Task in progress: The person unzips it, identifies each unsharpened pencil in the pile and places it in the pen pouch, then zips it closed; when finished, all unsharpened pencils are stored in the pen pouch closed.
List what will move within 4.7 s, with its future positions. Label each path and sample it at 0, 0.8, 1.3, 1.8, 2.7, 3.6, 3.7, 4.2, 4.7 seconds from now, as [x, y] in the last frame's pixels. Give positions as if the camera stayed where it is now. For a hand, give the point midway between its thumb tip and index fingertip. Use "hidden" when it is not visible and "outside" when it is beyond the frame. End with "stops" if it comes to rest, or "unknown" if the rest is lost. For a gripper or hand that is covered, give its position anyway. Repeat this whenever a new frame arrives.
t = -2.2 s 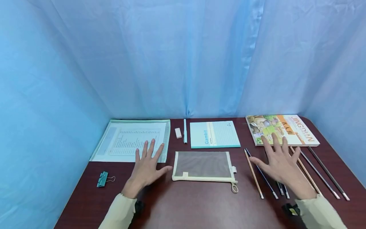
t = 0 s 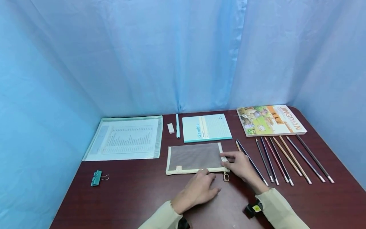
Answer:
mesh zipper pen pouch: [196, 158] [196, 158] [197, 158] [197, 158] [197, 159] [196, 158] [196, 159] [194, 166] [186, 174]
left hand: [219, 181] [219, 177] [191, 175] [165, 173] [168, 170] [187, 166] [189, 168] [191, 176] [191, 179]
right hand: [223, 158] [224, 159] [224, 158] [224, 159] [223, 159] [223, 160] [223, 160] [227, 155] [251, 153]

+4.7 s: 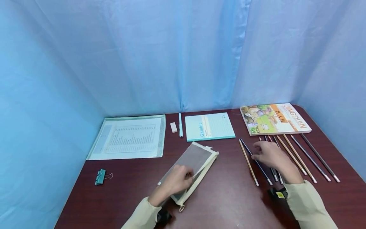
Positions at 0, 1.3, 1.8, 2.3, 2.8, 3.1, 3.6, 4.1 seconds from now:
blue unsharpened pencil: [256, 162] [250, 157] [222, 165] [205, 171] [199, 171] [190, 169] [173, 165] [173, 166]
left hand: [194, 178] [198, 172] [197, 171] stops
right hand: [255, 152] [249, 149] [223, 155] [206, 159] [201, 157] [201, 158] [225, 154] [264, 145]

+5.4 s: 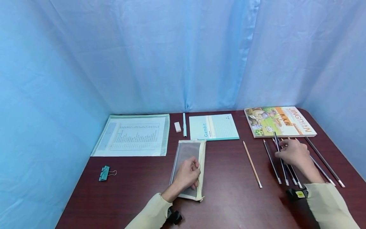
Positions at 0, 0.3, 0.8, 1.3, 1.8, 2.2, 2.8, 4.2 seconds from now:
blue unsharpened pencil: [281, 158] [273, 156] [253, 157] [230, 167] [211, 171] [203, 171] hidden hidden
right hand: [280, 149] [273, 146] [253, 149] [230, 156] [210, 158] [206, 155] [207, 155] [263, 146]

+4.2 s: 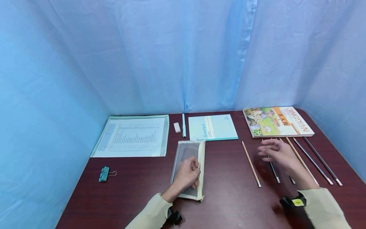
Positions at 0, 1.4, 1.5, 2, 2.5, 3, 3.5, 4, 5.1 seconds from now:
black unsharpened pencil: hidden [289, 163] [290, 162] [288, 157] [262, 158] [227, 168] [206, 170] hidden hidden
right hand: [261, 145] [290, 154] [290, 155] [287, 150] [261, 151] [227, 158] [207, 157] [204, 158] unknown

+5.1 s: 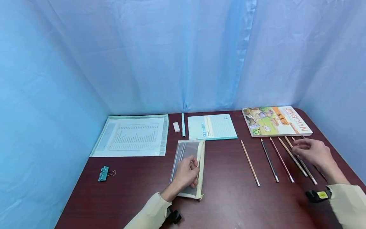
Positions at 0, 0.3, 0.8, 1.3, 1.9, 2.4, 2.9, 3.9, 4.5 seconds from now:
tan unsharpened pencil: [300, 160] [300, 160] [301, 160] [305, 155] [281, 154] [251, 162] [215, 171] [199, 170] [184, 170]

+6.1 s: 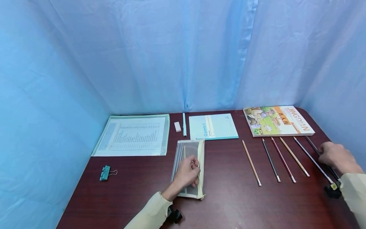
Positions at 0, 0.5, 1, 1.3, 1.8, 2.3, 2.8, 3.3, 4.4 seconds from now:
dark gray unsharpened pencil: hidden hidden hidden [262, 156] [225, 167] [207, 168] hidden hidden hidden

